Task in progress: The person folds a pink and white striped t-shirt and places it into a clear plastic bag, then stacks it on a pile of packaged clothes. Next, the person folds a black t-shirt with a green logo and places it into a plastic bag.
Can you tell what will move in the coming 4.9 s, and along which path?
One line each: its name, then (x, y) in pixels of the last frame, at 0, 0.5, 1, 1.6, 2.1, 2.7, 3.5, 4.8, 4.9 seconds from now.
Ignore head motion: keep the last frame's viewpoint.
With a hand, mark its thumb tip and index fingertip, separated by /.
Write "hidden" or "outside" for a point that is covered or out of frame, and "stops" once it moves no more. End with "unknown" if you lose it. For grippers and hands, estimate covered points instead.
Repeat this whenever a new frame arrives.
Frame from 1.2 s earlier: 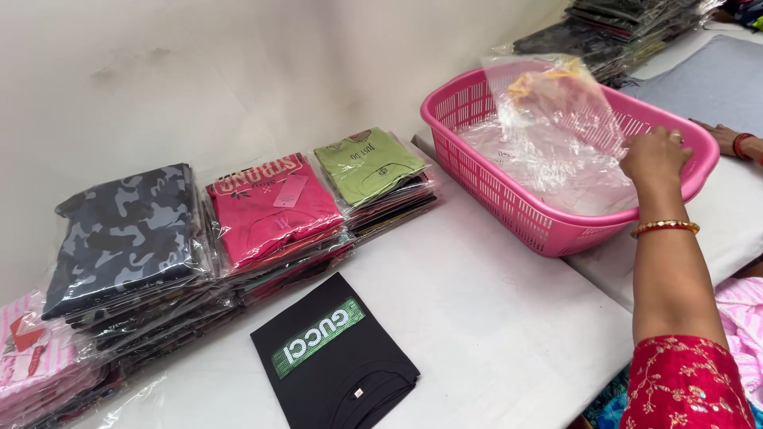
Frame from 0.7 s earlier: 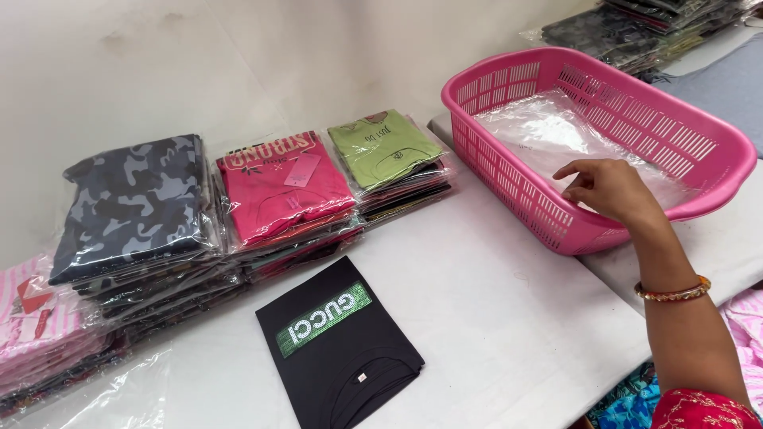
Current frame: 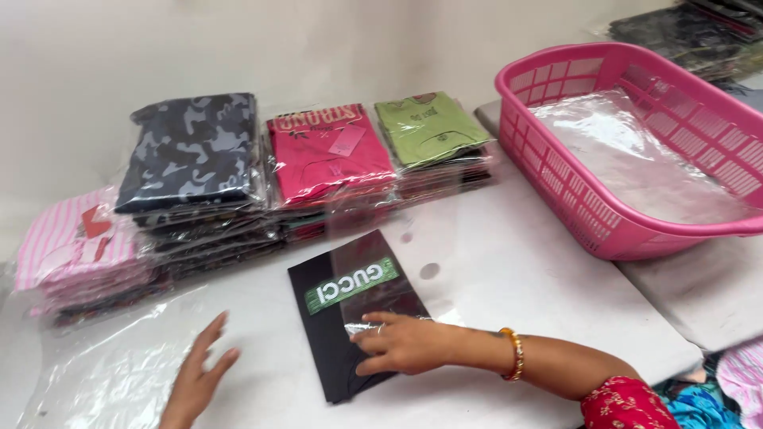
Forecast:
black t-shirt with green logo: (358, 310) (358, 310) (358, 310) (372, 304) (365, 305) (365, 301) (378, 293) (417, 276) (416, 280)
small clear plastic bag: (393, 265) (327, 312) (284, 346) (209, 366) (209, 366) (209, 366) (209, 366) (294, 320) (297, 320)
left hand: (235, 352)/(218, 315) (308, 302)/(273, 274) (235, 344)/(217, 308) (355, 343)/(352, 331) (323, 348)/(293, 319) (340, 327)/(327, 311) (370, 324)/(357, 287) (375, 361)/(365, 349) (371, 349)/(362, 351)
right hand: (384, 358)/(364, 367) (388, 311)/(386, 298) (423, 274)/(418, 256) (408, 300)/(409, 260) (405, 299)/(413, 259) (401, 280)/(395, 261) (380, 308)/(366, 264) (438, 282)/(402, 255) (439, 286)/(402, 260)

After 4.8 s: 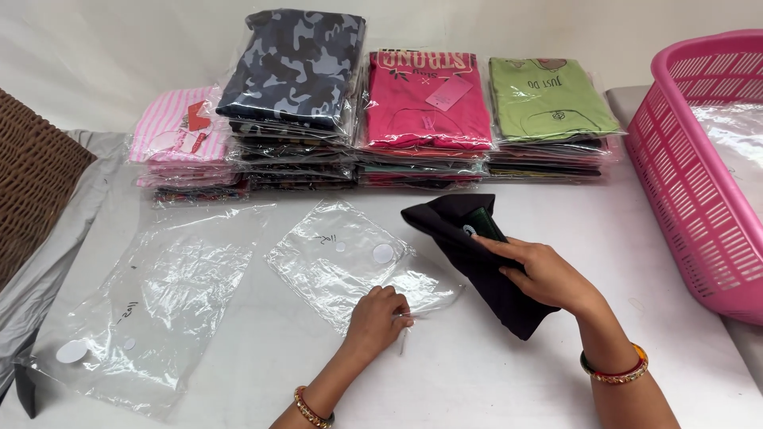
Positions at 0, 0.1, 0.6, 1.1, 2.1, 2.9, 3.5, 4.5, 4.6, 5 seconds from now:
black t-shirt with green logo: (483, 260) (480, 264) (479, 264) (477, 263) (439, 325) (455, 315) (393, 281) (404, 282) (408, 277) (466, 270)
small clear plastic bag: (354, 268) (356, 269) (349, 267) (349, 269) (310, 261) (304, 272) (308, 335) stops
large clear plastic bag: (155, 304) (155, 304) (155, 304) (155, 304) (155, 304) (155, 304) (155, 304) (140, 313) (131, 312) (175, 310)
left hand: (414, 327)/(406, 313) (413, 315)/(404, 314) (408, 313)/(399, 299) (389, 310)/(404, 297) (374, 321)/(402, 274) (373, 322)/(395, 278) (430, 397)/(462, 355) (240, 305)/(220, 269) (224, 305)/(219, 269) (249, 282)/(264, 268)
right hand: (504, 273)/(474, 234) (504, 277)/(472, 240) (507, 283)/(473, 241) (510, 291)/(478, 249) (472, 334)/(431, 311) (488, 317)/(437, 289) (429, 284)/(380, 265) (434, 287)/(393, 260) (439, 285)/(398, 258) (492, 283)/(457, 246)

